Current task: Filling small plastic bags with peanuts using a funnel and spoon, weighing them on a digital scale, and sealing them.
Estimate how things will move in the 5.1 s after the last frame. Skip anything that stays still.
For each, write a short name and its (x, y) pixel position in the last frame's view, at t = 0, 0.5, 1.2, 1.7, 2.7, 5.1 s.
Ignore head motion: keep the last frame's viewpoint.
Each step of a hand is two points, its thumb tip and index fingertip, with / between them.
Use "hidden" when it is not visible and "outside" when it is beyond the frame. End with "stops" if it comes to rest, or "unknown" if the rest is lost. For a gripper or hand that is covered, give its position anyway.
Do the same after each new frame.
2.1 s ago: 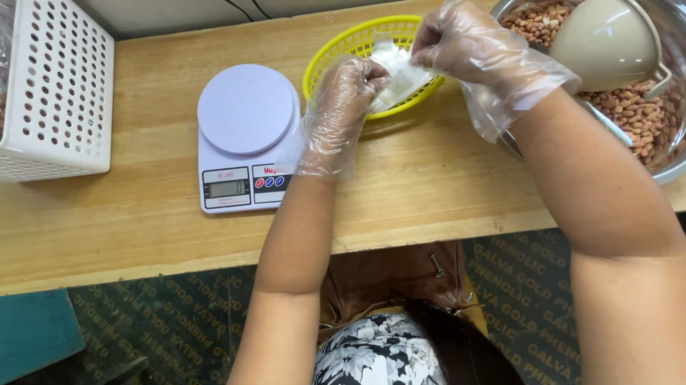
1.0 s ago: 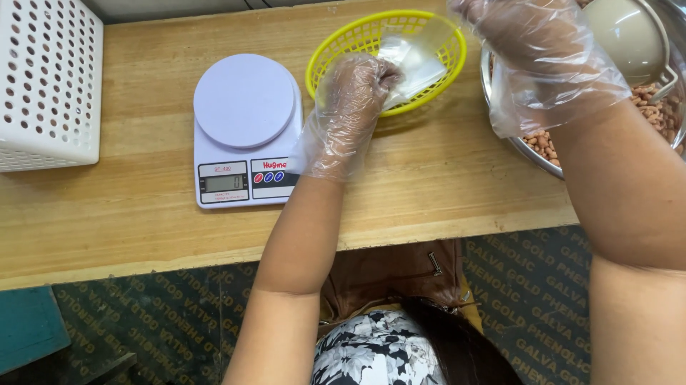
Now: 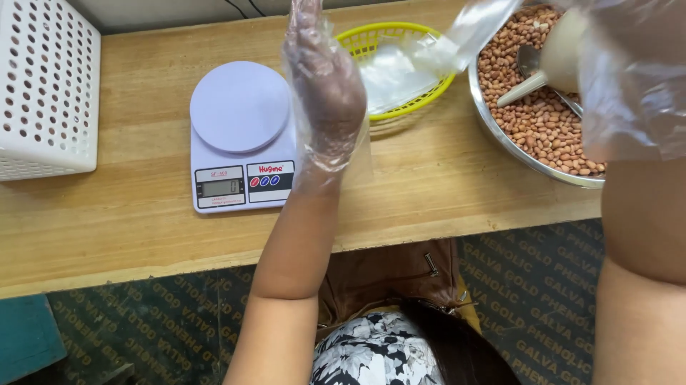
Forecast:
small clear plastic bag: (408, 93) (404, 121) (405, 176) (426, 109) (446, 103) (434, 100)
beige plastic funnel: (568, 56) (568, 56) (568, 56) (568, 56) (568, 56) (579, 42)
left hand: (330, 51)/(316, 3) (427, 85)/(419, 82) (429, 92)/(422, 97) (422, 87)/(423, 112) (464, 121)/(453, 75) (443, 108)/(442, 94)

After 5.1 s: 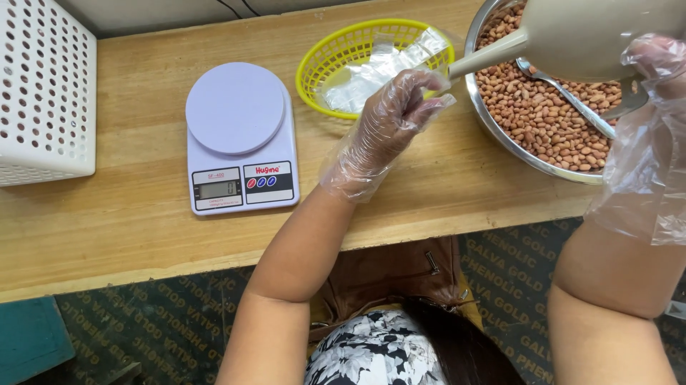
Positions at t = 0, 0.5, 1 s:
small clear plastic bag: (434, 94) (428, 106) hidden
beige plastic funnel: (584, 32) (518, 27) (455, 22)
left hand: (444, 102)/(442, 87) (436, 94)/(440, 80) (427, 84)/(430, 58)
right hand: (635, 55)/(630, 55) (535, 67)/(540, 65) (611, 38)/(595, 27)

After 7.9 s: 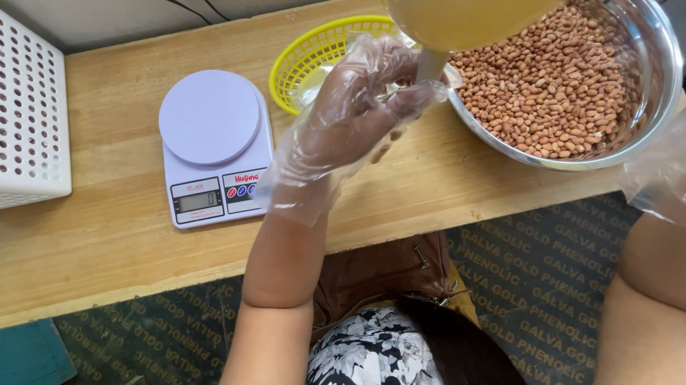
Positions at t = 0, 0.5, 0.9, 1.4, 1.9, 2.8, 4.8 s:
beige plastic funnel: (466, 16) (433, 13) (448, 92) (485, 152) (418, 40) (381, 32) (510, 24)
metal spoon: hidden (568, 55) (566, 78) (551, 83) (536, 87) (550, 90) (550, 90)
left hand: (433, 85)/(442, 89) (421, 85)/(428, 62) (400, 91)/(395, 90) (426, 104)/(426, 89) (404, 99)/(402, 69) (415, 90)/(412, 60) (453, 108)/(469, 80)

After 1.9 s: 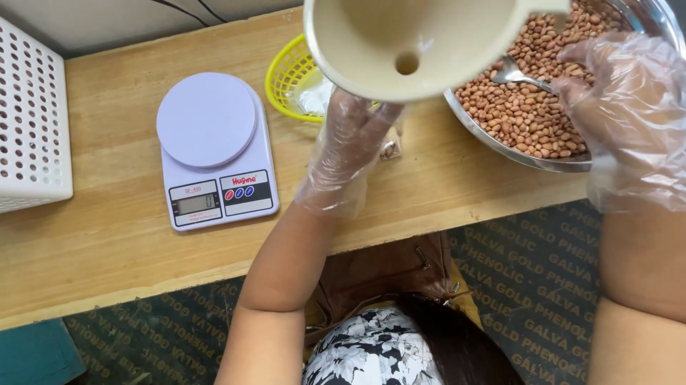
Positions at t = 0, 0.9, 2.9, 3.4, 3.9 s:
beige plastic funnel: (413, 37) (375, 31) (505, 19) (397, 41) (411, 42)
metal spoon: (536, 82) (548, 86) (548, 86) (537, 77) (548, 66)
left hand: (400, 98)/(397, 67) (410, 88)/(407, 58) (448, 106)/(465, 77) (409, 109)/(409, 79) (400, 107)/(398, 81)
right hand: (561, 80)/(566, 56) (414, 123)/(408, 97) unknown

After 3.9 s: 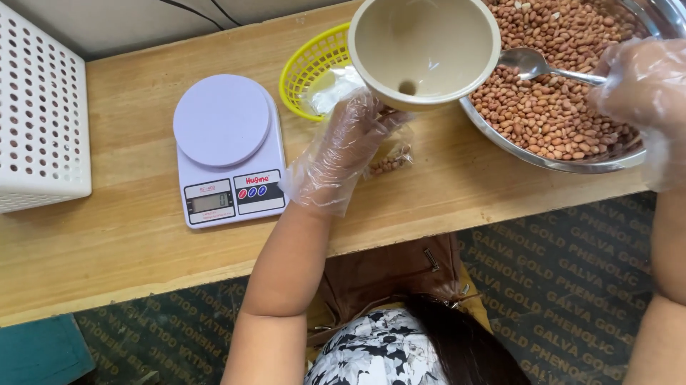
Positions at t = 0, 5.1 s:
beige plastic funnel: (423, 49) (448, 17)
metal spoon: (560, 72) (617, 11)
left hand: (412, 112)/(409, 86) (446, 74)/(450, 56)
right hand: (597, 93)/(597, 71) outside

